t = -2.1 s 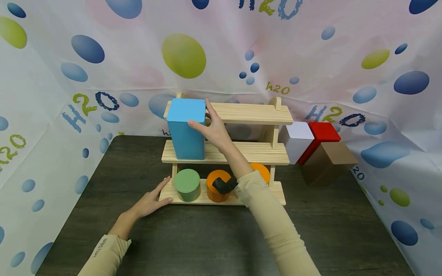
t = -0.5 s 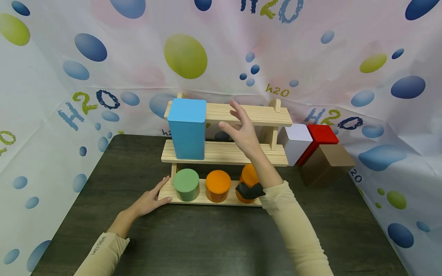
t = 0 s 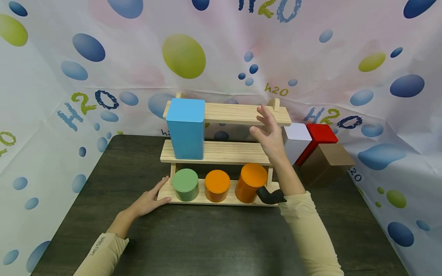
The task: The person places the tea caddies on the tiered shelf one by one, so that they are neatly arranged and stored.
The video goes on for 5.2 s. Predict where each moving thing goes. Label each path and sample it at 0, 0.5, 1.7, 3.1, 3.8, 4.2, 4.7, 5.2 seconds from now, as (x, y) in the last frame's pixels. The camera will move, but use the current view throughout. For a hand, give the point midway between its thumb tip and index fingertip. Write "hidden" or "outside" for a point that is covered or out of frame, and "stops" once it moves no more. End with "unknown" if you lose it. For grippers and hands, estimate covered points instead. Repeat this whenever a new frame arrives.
bronze rectangular tea tin: (327, 164) (327, 164) (327, 164) (326, 165) (334, 157) (339, 150) (321, 133) (281, 123)
right hand: (256, 115) (276, 130) (344, 153) (344, 162) (357, 156) (368, 150) (352, 133) (311, 122)

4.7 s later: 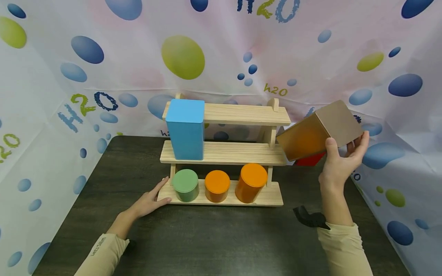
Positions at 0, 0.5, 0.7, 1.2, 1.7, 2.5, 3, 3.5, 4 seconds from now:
bronze rectangular tea tin: (320, 133) (282, 124) (270, 124) (247, 128) (238, 132) (232, 132) (229, 130) (225, 130) (224, 130)
right hand: (350, 133) (310, 122) (298, 121) (269, 120) (254, 121) (245, 115) (242, 113) (237, 112) (236, 112)

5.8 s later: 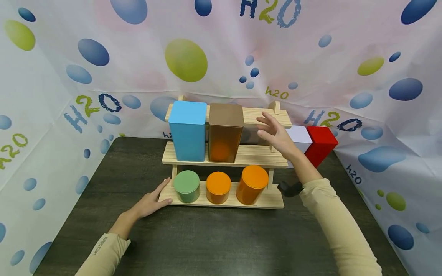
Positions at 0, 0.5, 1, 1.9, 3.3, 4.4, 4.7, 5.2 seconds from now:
white rectangular tea tin: (300, 138) (300, 138) (300, 138) (294, 144) (295, 153) (295, 157) (295, 158) (296, 161)
right hand: (259, 122) (273, 134) (287, 140) (300, 144) (307, 149) (311, 152) (311, 154) (312, 157)

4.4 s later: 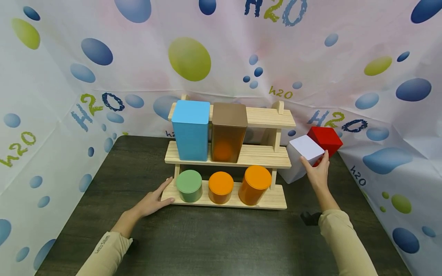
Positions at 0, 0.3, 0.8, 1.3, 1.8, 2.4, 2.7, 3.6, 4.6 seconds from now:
white rectangular tea tin: (300, 158) (300, 159) (300, 162) (303, 163) (313, 161) (332, 147) (340, 136) (301, 103) (273, 95)
right hand: (315, 153) (315, 154) (316, 158) (319, 159) (331, 156) (356, 146) (368, 137) (323, 99) (292, 76)

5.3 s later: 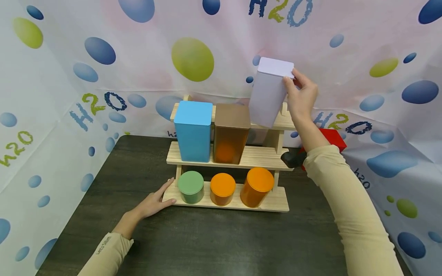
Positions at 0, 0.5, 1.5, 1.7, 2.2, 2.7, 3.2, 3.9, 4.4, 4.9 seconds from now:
white rectangular tea tin: (270, 92) (262, 89) (228, 83) (222, 83) (207, 81) (201, 80) stops
right hand: (288, 71) (281, 71) (244, 65) (235, 64) (217, 62) (209, 63) (205, 64) unknown

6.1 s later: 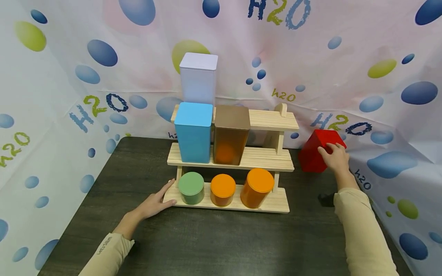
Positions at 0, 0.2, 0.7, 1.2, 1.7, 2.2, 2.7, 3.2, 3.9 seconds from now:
red rectangular tea tin: (320, 150) (320, 150) (318, 151) (313, 156) (312, 158) (315, 159) (316, 161) (323, 159) (360, 107)
right hand: (325, 145) (325, 146) (324, 146) (324, 148) (322, 149) (328, 151) (328, 154) (339, 149) (378, 102)

